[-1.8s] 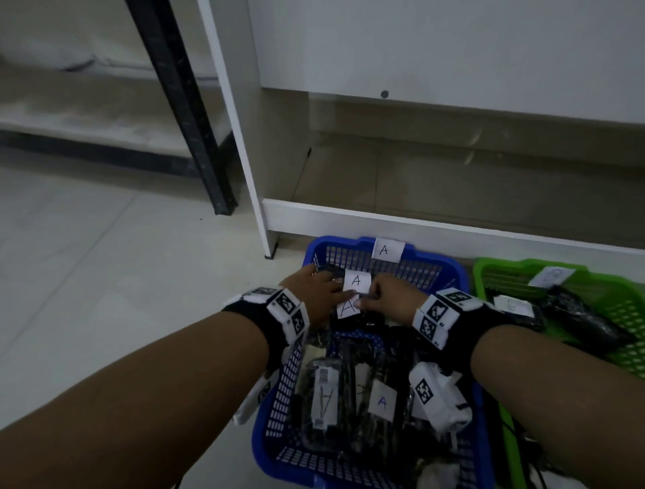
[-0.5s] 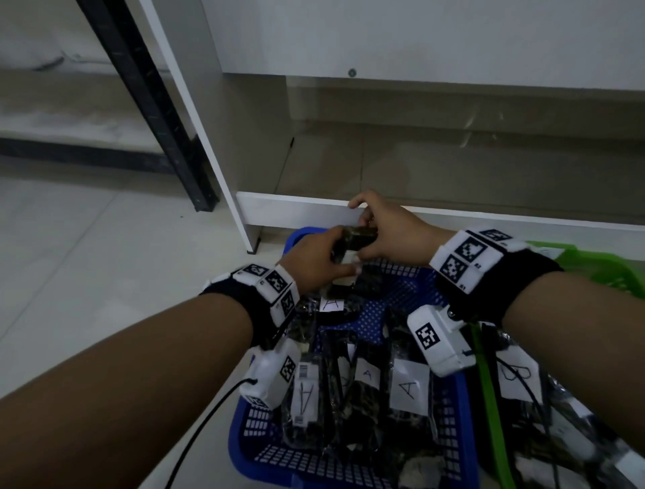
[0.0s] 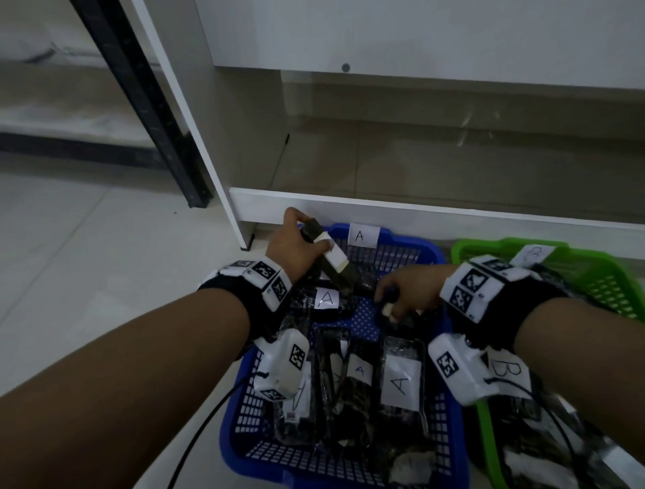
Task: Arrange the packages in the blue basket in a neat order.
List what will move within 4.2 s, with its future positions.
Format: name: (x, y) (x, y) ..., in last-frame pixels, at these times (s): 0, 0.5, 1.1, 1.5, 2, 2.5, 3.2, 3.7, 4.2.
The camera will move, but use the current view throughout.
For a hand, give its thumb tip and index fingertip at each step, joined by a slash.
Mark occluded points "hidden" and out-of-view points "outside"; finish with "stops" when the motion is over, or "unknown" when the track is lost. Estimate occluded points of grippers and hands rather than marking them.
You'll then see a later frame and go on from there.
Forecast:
long dark package with small yellow-edged A label: (333, 257) (340, 278) (357, 280) (325, 274) stops
dark package with wide white A label: (401, 381) (401, 381) (401, 381) (401, 318) (388, 302) (385, 311) stops
slim dark package with small blue A label: (358, 376) (358, 376) (358, 376) (358, 376) (358, 376) (358, 376) (374, 325) (392, 283) hidden
long black package with long white A label: (334, 368) (334, 368) (334, 368) (334, 368) (334, 368) (334, 368) (333, 336) (335, 278) (364, 289)
left hand: (332, 241)/(308, 224) (330, 285)/(343, 260) (354, 293)/(351, 278) (349, 355)/(353, 328) (305, 296)/(321, 286) (312, 283)/(324, 268) (324, 312)/(338, 296) (309, 273)/(318, 257) (312, 381)/(306, 360)
right hand: (389, 317)/(376, 296) (413, 264)/(389, 250) (373, 310)/(386, 306) (403, 299)/(399, 283) (410, 289)/(414, 285) (399, 305)/(413, 316) (369, 327)/(365, 283) (394, 273)/(398, 254) (382, 289)/(363, 271)

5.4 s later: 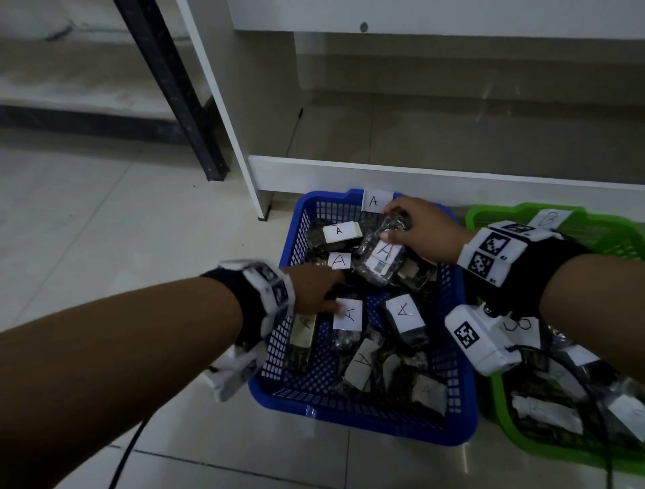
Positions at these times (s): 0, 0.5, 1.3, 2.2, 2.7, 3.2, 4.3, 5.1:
small wrapped package with barcode A label: (348, 317) (345, 317) hidden hidden hidden (314, 315) stops
black package with square white A label: hidden hidden (350, 323) (332, 335) (322, 341) (345, 324) (403, 212) (414, 211)
long clear-wrapped package with yellow label: (301, 333) (301, 333) (301, 333) (301, 333) (301, 333) (287, 333) (379, 269) (383, 270)
left hand: (349, 307)/(344, 282) (327, 298)/(347, 282) (351, 303)/(349, 288) (342, 338)/(340, 317) (316, 323)/(321, 302) (282, 298)/(308, 294) (354, 330)/(331, 278) (354, 274)/(374, 238)
right hand: (381, 234)/(383, 211) (383, 239)/(384, 216) (381, 238)/(382, 216) (315, 293)/(307, 282) (318, 291)/(325, 296) (344, 297)/(341, 293) (414, 212)/(418, 188) (432, 203)/(435, 189)

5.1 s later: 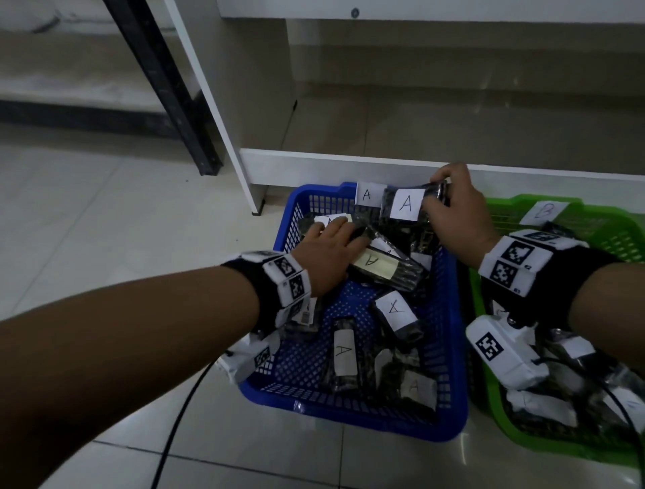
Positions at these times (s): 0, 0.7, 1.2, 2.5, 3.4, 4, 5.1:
black package with white A label: (397, 313) (397, 313) (397, 313) (412, 328) (419, 269) (410, 260) (385, 288)
small wrapped package with barcode A label: (304, 314) (304, 314) (309, 310) hidden hidden hidden (298, 298)
black package with square white A label: (408, 204) (420, 195) (353, 270) (354, 303) hidden hidden (350, 310)
long clear-wrapped package with yellow label: (377, 264) (344, 208) stops
dark wrapped package with bold A label: hidden hidden hidden hidden (402, 335) (409, 352) (318, 365)
left hand: (348, 268)/(369, 232) (323, 217)/(326, 197) (314, 349)/(314, 283) (338, 314)/(352, 283) (393, 334)/(393, 305) (403, 338)/(409, 314) (310, 349)/(322, 342)
right hand: (427, 195)/(430, 181) (438, 186)/(444, 174) (370, 260)/(370, 250) (402, 324)/(397, 300) (414, 259)/(404, 239) (405, 248)/(397, 229) (381, 274)/(359, 254)

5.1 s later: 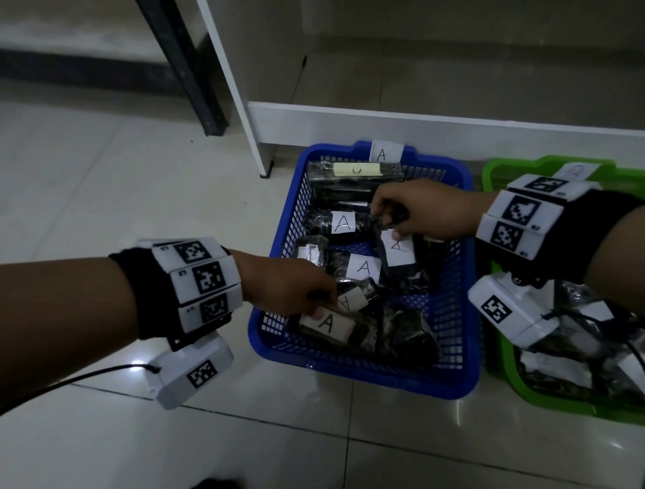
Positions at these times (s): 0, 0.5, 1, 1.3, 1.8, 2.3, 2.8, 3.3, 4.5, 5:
black package with white A label: (399, 250) (367, 230) (368, 244) stops
dark package with narrow cream A label: (353, 299) (353, 299) (338, 309) (388, 270) (423, 280) (428, 264) (429, 263) (391, 281) (412, 264) (354, 281)
dark package with cream label and red A: (411, 337) (411, 337) (411, 337) (411, 337) (411, 337) (432, 333) (418, 351) stops
small dark package with faint A label: (391, 326) (391, 326) (391, 326) (391, 326) (386, 324) (382, 321) (377, 319) (321, 292) (355, 302) (355, 302)
dark wrapped package with bold A label: (330, 325) (313, 331) stops
left hand: (322, 309)/(333, 303) (310, 319)/(326, 309) (303, 325)/(326, 305) (340, 317)/(348, 304) (378, 317)/(386, 299) (424, 356)/(443, 302) (388, 317)/(406, 290) (331, 288)/(348, 261) (356, 291)/(366, 262) (344, 294)/(355, 260)
right hand: (395, 236)/(374, 216) (386, 222)/(368, 211) (353, 297)/(344, 291) (402, 276)/(401, 262) (430, 284)/(413, 260) (433, 258)/(419, 257) (434, 259)/(422, 249) (405, 286)/(389, 266) (411, 261)/(403, 250) (440, 322)/(410, 315)

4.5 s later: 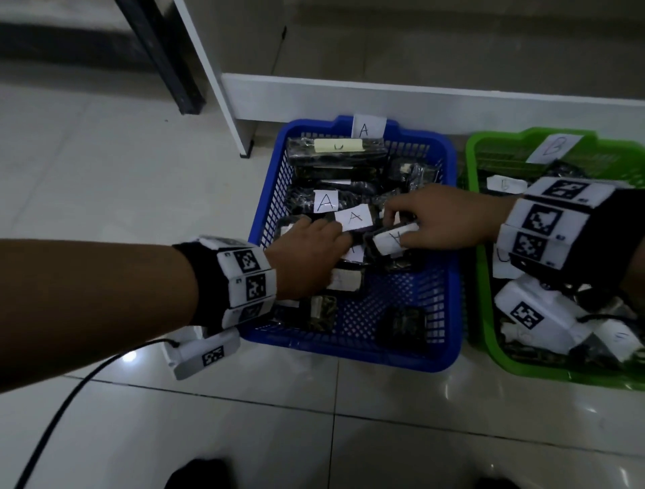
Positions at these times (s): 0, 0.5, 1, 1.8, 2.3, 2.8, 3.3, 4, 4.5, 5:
clear-wrapped package with large barcode A label: (387, 222) (387, 222) (387, 222) (387, 222) (387, 222) (387, 222) (387, 222) (387, 222) (408, 211) (374, 164)
slim dark package with small blue A label: (423, 178) (423, 178) (423, 178) (423, 178) (423, 178) (423, 178) (414, 210) (452, 165) (425, 264) (404, 303)
dark package with narrow cream A label: (394, 240) (337, 260) (337, 255) (346, 255) stops
dark package with cream label and red A: (403, 328) (403, 328) (362, 323) (361, 317) stops
left hand: (340, 270)/(349, 241) (327, 273)/(338, 240) (314, 282)/(307, 265) (289, 303)/(317, 295) (325, 259)/(337, 246) (295, 304)/(309, 291) (280, 313)/(301, 290) (385, 224)/(378, 215) (399, 193)/(396, 190) (348, 160)/(351, 164)
right hand: (393, 237)/(385, 227) (423, 298)/(393, 292) (360, 302)/(365, 299) (367, 263)/(373, 272) (356, 236)/(343, 235) (359, 246)/(352, 245) (411, 195)/(408, 168) (439, 130)/(431, 116) (423, 235)/(407, 216) (400, 250)/(396, 221)

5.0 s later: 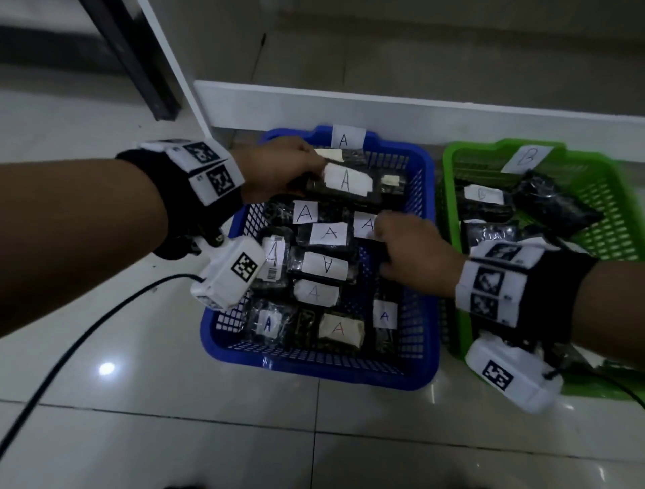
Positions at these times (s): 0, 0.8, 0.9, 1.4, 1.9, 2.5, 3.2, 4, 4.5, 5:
clear-wrapped package with large barcode A label: (346, 181) (393, 195) (396, 191) (391, 242) (379, 249) (437, 184) (436, 188) (435, 181) (434, 178) (338, 221)
black package with white A label: (329, 235) (329, 235) (329, 235) (329, 235) (329, 235) (329, 235) (329, 235) (342, 243) (389, 254) (387, 252)
dark package with narrow cream A label: (324, 266) (324, 266) (331, 264) (297, 217) (316, 230) (341, 307) (331, 297) (344, 293) stops
left hand: (326, 171)/(329, 175) (313, 273)/(330, 236) (315, 273)/(324, 243) (288, 201)/(284, 192) (294, 244)/(289, 230) (337, 319)/(362, 298) (325, 284)/(319, 277) (336, 264)/(352, 219) (369, 271)/(387, 245) (324, 301)/(342, 276)
right hand: (381, 261)/(376, 231) (398, 179)/(394, 175) (402, 176)/(397, 172) (391, 220)/(379, 225) (387, 232)/(374, 231) (444, 170)/(435, 173) (435, 175)/(434, 180) (434, 166)/(430, 167) (430, 164)/(426, 164) (350, 219)/(341, 207)

